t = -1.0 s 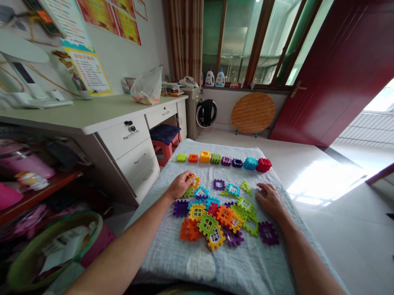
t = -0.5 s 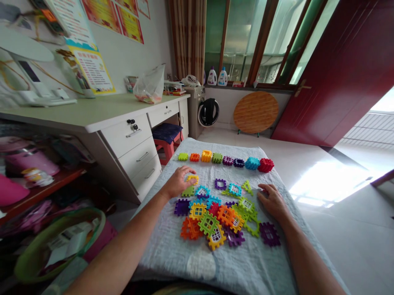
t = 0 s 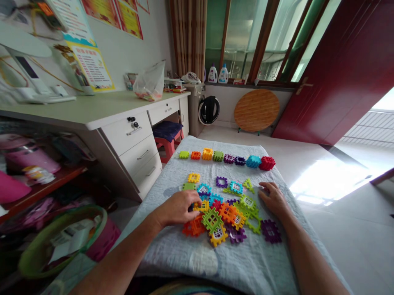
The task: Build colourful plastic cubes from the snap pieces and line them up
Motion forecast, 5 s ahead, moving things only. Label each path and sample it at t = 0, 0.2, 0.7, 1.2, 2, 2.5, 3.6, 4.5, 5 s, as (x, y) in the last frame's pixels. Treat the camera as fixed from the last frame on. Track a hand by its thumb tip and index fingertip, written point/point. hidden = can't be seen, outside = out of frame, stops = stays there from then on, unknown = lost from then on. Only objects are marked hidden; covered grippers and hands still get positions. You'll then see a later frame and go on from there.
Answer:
yellow square frame piece: (194, 178) (194, 178) (194, 178) (194, 178) (194, 178) (194, 178) (194, 178) (204, 160) (208, 152)
yellow window piece: (201, 206) (197, 194) (182, 185) (184, 191) (182, 189) (181, 191) (197, 175) (204, 158) (208, 150)
left hand: (198, 212)/(202, 209) (193, 193)/(197, 194) (184, 189)/(185, 178) (189, 185)/(191, 173) (181, 196)/(187, 185) (179, 199)/(185, 189) (193, 184)/(196, 177) unknown

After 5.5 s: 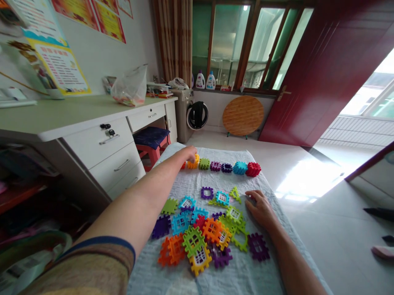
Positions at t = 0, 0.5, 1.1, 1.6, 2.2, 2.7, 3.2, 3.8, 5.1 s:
lime green square piece: (170, 206) (170, 206) (169, 207) (168, 207) (169, 204) (169, 204) (169, 204) (169, 204) (185, 184)
lime green window piece: (193, 240) (193, 240) (193, 240) (193, 240) (193, 240) (184, 223) (172, 190) (170, 194) (186, 180)
left hand: (192, 164)/(196, 158) (191, 163)/(196, 150) (167, 209)/(175, 198) (174, 204)/(174, 196) (193, 225)/(197, 212) (186, 226)/(196, 218) (174, 189)/(180, 184) (170, 202)/(176, 183) (184, 189)/(189, 179)

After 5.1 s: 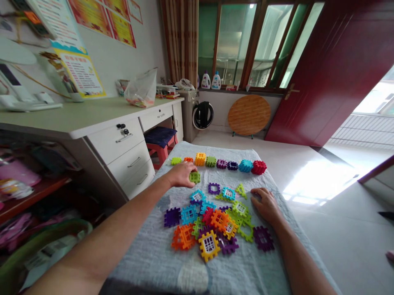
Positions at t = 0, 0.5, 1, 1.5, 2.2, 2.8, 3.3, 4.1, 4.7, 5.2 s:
lime green square piece: (195, 179) (213, 158) (213, 160) (214, 161) (212, 158) hidden hidden hidden hidden hidden
lime green window piece: (195, 175) (213, 156) stops
light blue lattice piece: (188, 215) (188, 215) (188, 215) (188, 215) (188, 215) (188, 215) (188, 215) (179, 187) (181, 192) (181, 191)
left hand: (193, 183)/(197, 175) (212, 163)/(213, 155) (210, 166)/(213, 157) (211, 167)/(213, 158) (197, 155)/(196, 146) (185, 194)/(188, 190) (186, 196)/(189, 193) (184, 188)/(184, 187) (181, 197)/(186, 186) (192, 198)/(198, 191)

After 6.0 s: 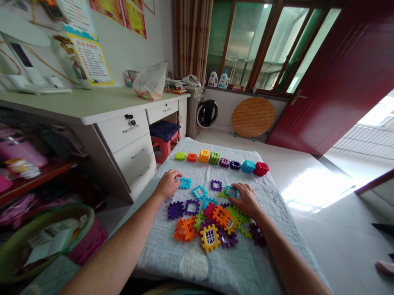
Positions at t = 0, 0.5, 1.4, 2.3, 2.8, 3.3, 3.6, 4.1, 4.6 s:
light blue lattice piece: (185, 184) (185, 185) (184, 184) (218, 172) (248, 165) (248, 165) hidden hidden hidden
light blue window piece: (199, 193) (199, 193) (185, 180) (219, 171) (249, 162) (249, 163) hidden hidden hidden
light blue window piece: (231, 192) (204, 187) (186, 178) (220, 168) (249, 160) (251, 162) stops
right hand: (231, 197)/(231, 187) (201, 192)/(207, 179) (184, 186)/(187, 176) (218, 177)/(219, 166) (251, 166)/(248, 158) (251, 164)/(251, 152) (249, 175)/(249, 166) (249, 191)/(246, 186) (253, 176)/(251, 168)

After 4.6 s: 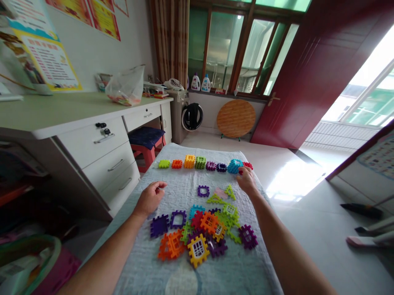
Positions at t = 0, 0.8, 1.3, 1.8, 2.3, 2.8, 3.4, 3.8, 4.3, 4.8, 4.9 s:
lime green window piece: (230, 211) (230, 211) (230, 211) (230, 211) (230, 211) (231, 211) (232, 195) (231, 193) stops
right hand: (239, 177)/(237, 169) (234, 181)/(232, 174) (234, 180)/(233, 173) (234, 180)/(233, 173) (240, 200)/(239, 201) (232, 206)/(233, 204) (231, 201)/(228, 190) (231, 195)/(232, 185) (234, 187)/(234, 183) stops

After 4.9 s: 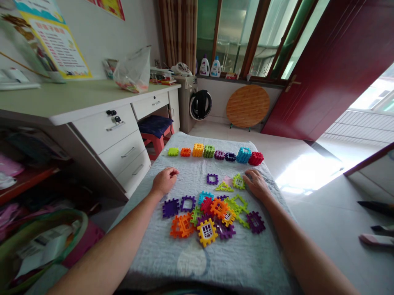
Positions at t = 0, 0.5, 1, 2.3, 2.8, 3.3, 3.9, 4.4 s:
orange lattice piece: (219, 208) (219, 203) (225, 185) (224, 179) stops
yellow window piece: (228, 216) (226, 211) (233, 195) hidden (235, 189) stops
orange square frame piece: (179, 226) (179, 226) (179, 226) (179, 226) (177, 227) (201, 179) (206, 177) (195, 168)
orange lattice piece: (186, 225) (186, 225) (186, 225) (186, 225) (182, 227) (203, 181) (211, 190) (202, 185)
left hand: (175, 176)/(178, 174) (174, 176)/(178, 175) (175, 176)/(178, 174) (175, 177)/(179, 175) (174, 177)/(178, 175) (174, 177)/(178, 175) (201, 182)/(207, 174) (197, 175)/(197, 165)
right hand: (244, 176)/(243, 173) (222, 213)/(213, 197) (234, 185)/(233, 181) (222, 185)/(223, 180) (177, 239)/(177, 222) (205, 180)/(204, 173) (214, 195)/(208, 193) (210, 187)/(205, 184)

